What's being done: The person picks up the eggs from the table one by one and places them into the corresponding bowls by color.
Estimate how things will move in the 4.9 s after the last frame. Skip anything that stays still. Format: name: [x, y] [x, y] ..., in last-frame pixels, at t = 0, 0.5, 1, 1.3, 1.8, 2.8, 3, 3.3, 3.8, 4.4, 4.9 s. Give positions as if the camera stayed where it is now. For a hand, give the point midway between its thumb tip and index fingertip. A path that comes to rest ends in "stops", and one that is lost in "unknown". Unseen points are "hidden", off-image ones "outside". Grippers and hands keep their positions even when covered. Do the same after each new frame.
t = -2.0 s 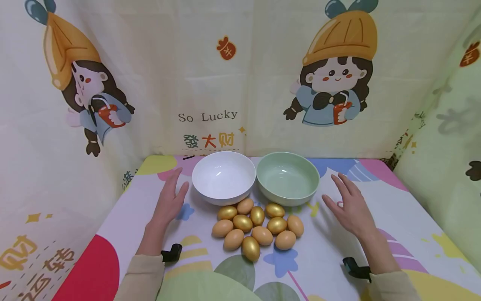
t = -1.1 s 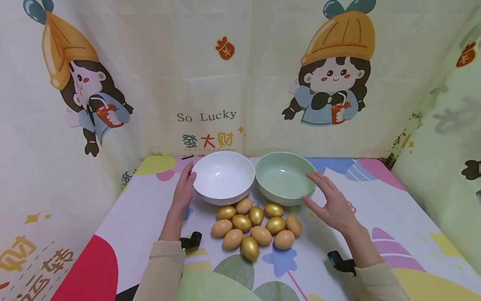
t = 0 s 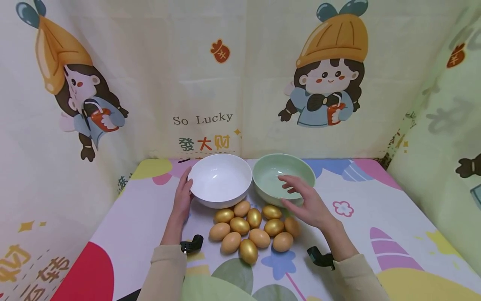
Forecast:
brown egg: [259, 238] [259, 238] [259, 238] [259, 238] [259, 237] [258, 235] [258, 233] [257, 221] [250, 205] [235, 184] [227, 178]
right hand: [280, 192] [268, 204] [253, 227] [253, 236] [254, 243] [254, 240] [254, 237] [253, 226] [246, 209] [232, 187] [224, 180]

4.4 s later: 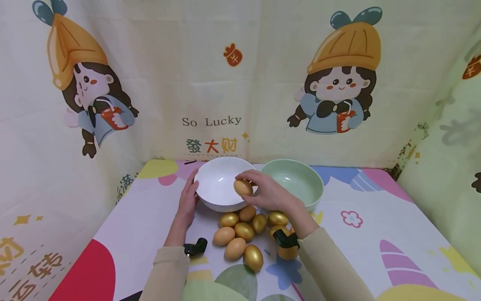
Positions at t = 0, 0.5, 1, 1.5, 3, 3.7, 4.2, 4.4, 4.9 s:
brown egg: [243, 187] [235, 181] [232, 185] [229, 193] stops
right hand: [239, 190] [231, 183] [227, 187] [226, 196] [220, 191] [223, 185] [229, 189] [229, 195] [227, 219]

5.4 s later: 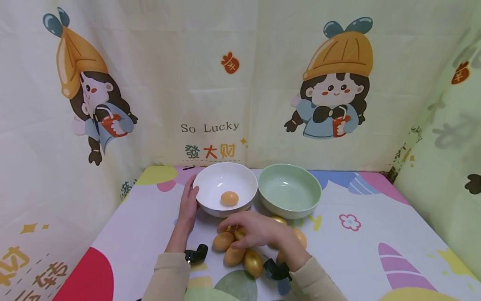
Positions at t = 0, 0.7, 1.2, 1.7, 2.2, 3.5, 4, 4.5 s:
brown egg: [234, 255] [234, 255] [235, 254] [235, 254] [236, 255] [237, 231] [238, 214] [235, 195]
right hand: [223, 243] [227, 253] [229, 259] [229, 261] [232, 263] [232, 237] [233, 220] [229, 197]

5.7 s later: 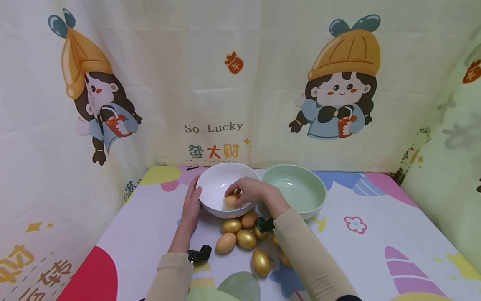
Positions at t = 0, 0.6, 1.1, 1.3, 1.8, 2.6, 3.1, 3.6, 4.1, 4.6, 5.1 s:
shiny gold egg: [260, 263] [260, 263] [260, 263] [260, 263] [260, 263] [260, 263] [260, 263] [260, 263] [260, 263] [252, 265] [241, 269]
right hand: [229, 204] [231, 206] [229, 204] [228, 201] [228, 195] [226, 202] [223, 219] [222, 226] [221, 240] [222, 245] [223, 248]

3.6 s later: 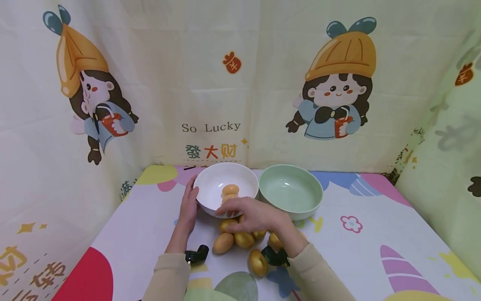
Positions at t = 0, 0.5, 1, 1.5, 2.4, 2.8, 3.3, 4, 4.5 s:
brown egg: [223, 243] [223, 243] [223, 244] [222, 244] [221, 242] [222, 229] [229, 201] [232, 188] [231, 187]
shiny gold egg: [258, 263] [258, 263] [250, 265] [238, 269] [228, 271] stops
right hand: [220, 226] [219, 240] [220, 245] [220, 248] [217, 247] [219, 234] [226, 206] [228, 189] [227, 189]

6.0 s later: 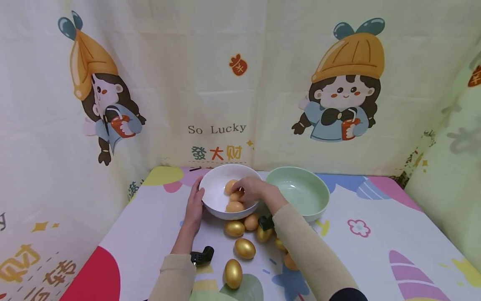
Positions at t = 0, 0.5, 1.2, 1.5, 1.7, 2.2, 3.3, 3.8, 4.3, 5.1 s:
right hand: [234, 198] [234, 195] [239, 190] [243, 193] [249, 195] [265, 203] [288, 242] [291, 263] [295, 267] [295, 267]

